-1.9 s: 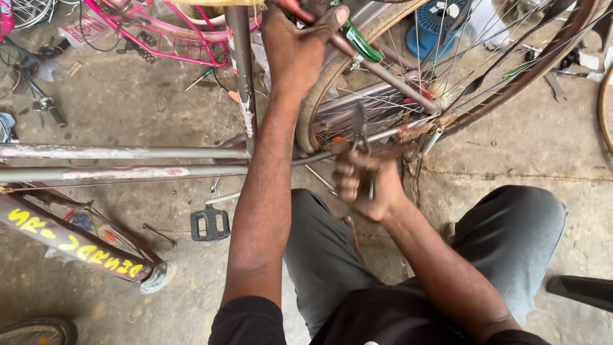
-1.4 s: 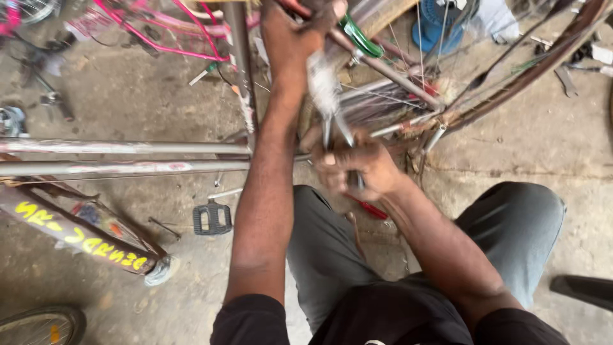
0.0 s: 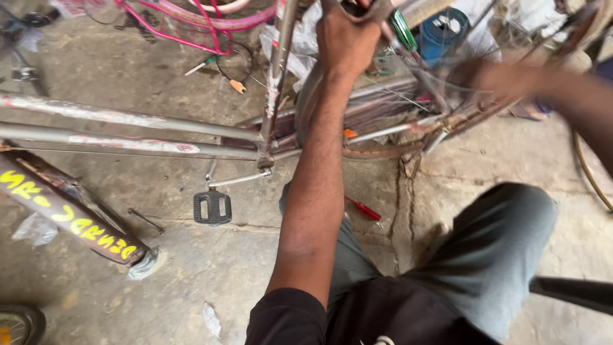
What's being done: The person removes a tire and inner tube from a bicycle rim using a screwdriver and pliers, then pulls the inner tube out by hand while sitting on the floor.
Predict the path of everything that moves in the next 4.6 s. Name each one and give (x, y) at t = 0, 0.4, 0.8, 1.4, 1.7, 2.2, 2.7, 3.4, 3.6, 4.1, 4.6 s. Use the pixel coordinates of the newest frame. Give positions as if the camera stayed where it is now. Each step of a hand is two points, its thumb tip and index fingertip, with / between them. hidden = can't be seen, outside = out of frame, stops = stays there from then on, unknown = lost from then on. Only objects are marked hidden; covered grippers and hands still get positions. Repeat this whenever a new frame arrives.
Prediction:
old grey-maroon bicycle with patterned saddle and rear rack: (268, 123) (275, 115) (271, 119) (272, 119) (311, 100) outside (322, 31) (322, 114) (321, 115) (334, 153) (339, 155)
metal pliers: (448, 75) (430, 102) (378, 44) (442, 155) (470, 64) outside outside outside outside hidden hidden
left hand: (385, 7)/(364, 8) (347, 27)/(337, 4) (303, 69)/(314, 78) (297, 92)/(305, 91) (374, 47)/(349, 13) (384, 27)/(369, 27) (391, 108)/(376, 116) (434, 171)/(422, 185) (429, 182)/(417, 196) (432, 183)/(420, 198) (438, 197)/(428, 213)
right hand: (457, 130)/(434, 121) (409, 129)/(405, 107) (379, 67)/(353, 82) (416, 179)/(422, 163) (589, 20)/outside outside outside outside outside (475, 22)/(420, 34) (413, 14)/(372, 46)

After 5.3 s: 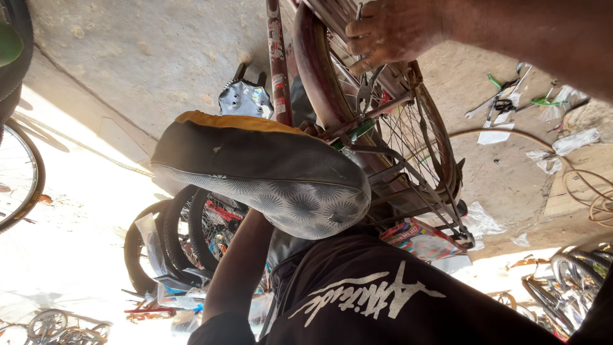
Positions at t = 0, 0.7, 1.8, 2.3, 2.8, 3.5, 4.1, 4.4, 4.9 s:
old grey-maroon bicycle with patterned saddle and rear rack: (285, 96) (284, 92) (303, 96) (349, 152) (403, 97) (412, 159) stops
metal pliers: (359, 19) hidden hidden hidden hidden outside (404, 247) (395, 237) (477, 247)
left hand: (297, 160)/(290, 155) (307, 152)/(298, 145) (308, 148)/(295, 138) (235, 207)/(228, 205) (253, 232)/(247, 230) (246, 223)/(240, 223) (183, 201)/(180, 203) (218, 206)/(213, 206) (404, 220)/(417, 217)
right hand: (403, 41)/(352, 61) (425, 70)/(386, 62) (414, 135)/(429, 125) (403, 102)/(405, 104) (457, 37)/(462, 40) outside (408, 235)/(402, 236) (385, 232)/(383, 233) (471, 244)/(472, 240)

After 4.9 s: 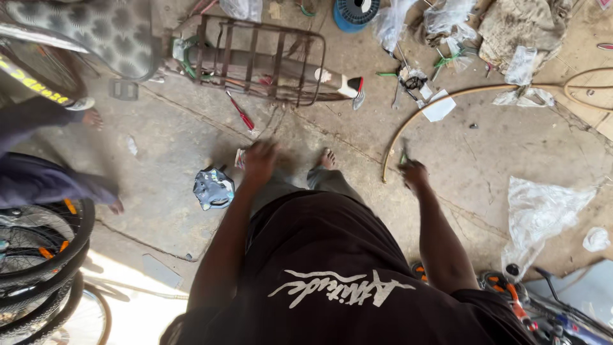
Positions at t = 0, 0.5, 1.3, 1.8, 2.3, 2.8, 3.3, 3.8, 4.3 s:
old grey-maroon bicycle with patterned saddle and rear rack: (158, 53) (153, 43) (223, 166) (223, 177) (204, 190) (196, 176) (192, 166) stops
metal pliers: (404, 163) (427, 121) (468, 43) (396, 62) (377, 20) (308, 20) outside outside outside
left hand: (276, 154)/(277, 144) (334, 61)/(330, 48) (307, 192)/(303, 204) (328, 216)/(326, 237) (300, 241)/(308, 255) (313, 246)/(314, 266) (227, 131)/(234, 141) (127, 62)/(140, 75) outside
right hand: (394, 162)/(396, 160) (420, 171)/(420, 176) (461, 55)/(465, 58) (396, 70)/(401, 71) (374, 44)/(381, 38) (315, 27)/(317, 16) outside outside outside

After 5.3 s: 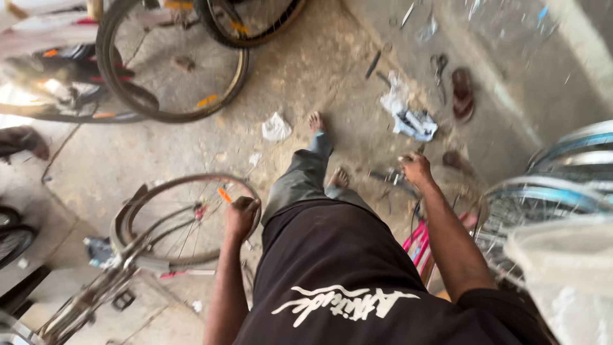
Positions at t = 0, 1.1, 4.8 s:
bicycle wheel with black knobby tire and yellow reflectors: (251, 10) (251, 10) (328, 132)
left hand: (259, 202)/(254, 203) outside unknown
right hand: (395, 154)/(400, 154) outside (384, 86)/(385, 88)

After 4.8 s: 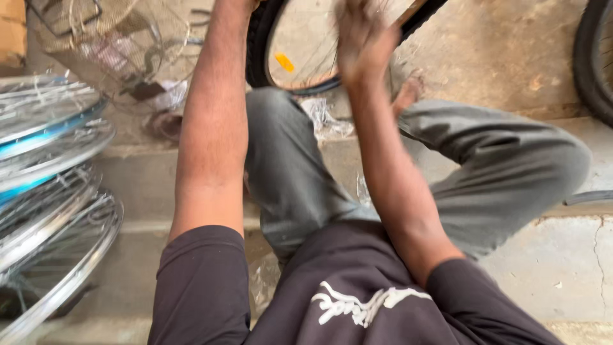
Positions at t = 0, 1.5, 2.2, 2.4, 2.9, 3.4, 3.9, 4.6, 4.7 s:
bicycle wheel with black knobby tire and yellow reflectors: (340, 14) (343, 5) (325, 7) (345, 26) (350, 43) (347, 31) (349, 27) (352, 33) (355, 37)
right hand: (362, 19)/(358, 22) outside/(423, 1) (359, 65)/(373, 68) (378, 96)/(387, 94) (321, 118)/(317, 115) (300, 106)/(299, 103) (299, 108)/(302, 107) (322, 121)/(320, 116) (329, 122)/(326, 120)

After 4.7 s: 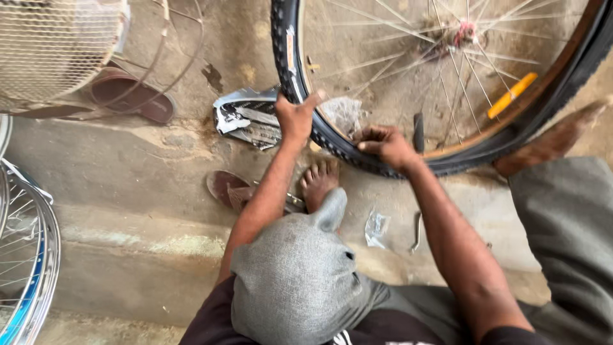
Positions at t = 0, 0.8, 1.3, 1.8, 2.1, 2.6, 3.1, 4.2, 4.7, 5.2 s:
bicycle wheel with black knobby tire and yellow reflectors: (452, 34) (454, 28) (449, 31) (451, 27) (449, 26) (451, 22) (455, 22) (443, 30) (448, 37) (416, 67)
left hand: (318, 89)/(301, 84) (311, 82)/(304, 64) (311, 81)/(277, 72) (332, 121)/(310, 113) (318, 88)/(286, 71) (314, 81)/(301, 74) (317, 82)/(300, 73) (314, 87)/(299, 78) (310, 89)/(298, 76) (362, 176)/(379, 146)
right hand: (357, 145)/(352, 135) (320, 127)/(318, 112) (318, 129)/(324, 105) (372, 154)/(369, 145) (368, 157)/(365, 148) (320, 112)/(319, 103) (314, 116)/(324, 101) (313, 114)/(312, 98) (318, 121)/(322, 101) (422, 154)/(413, 145)

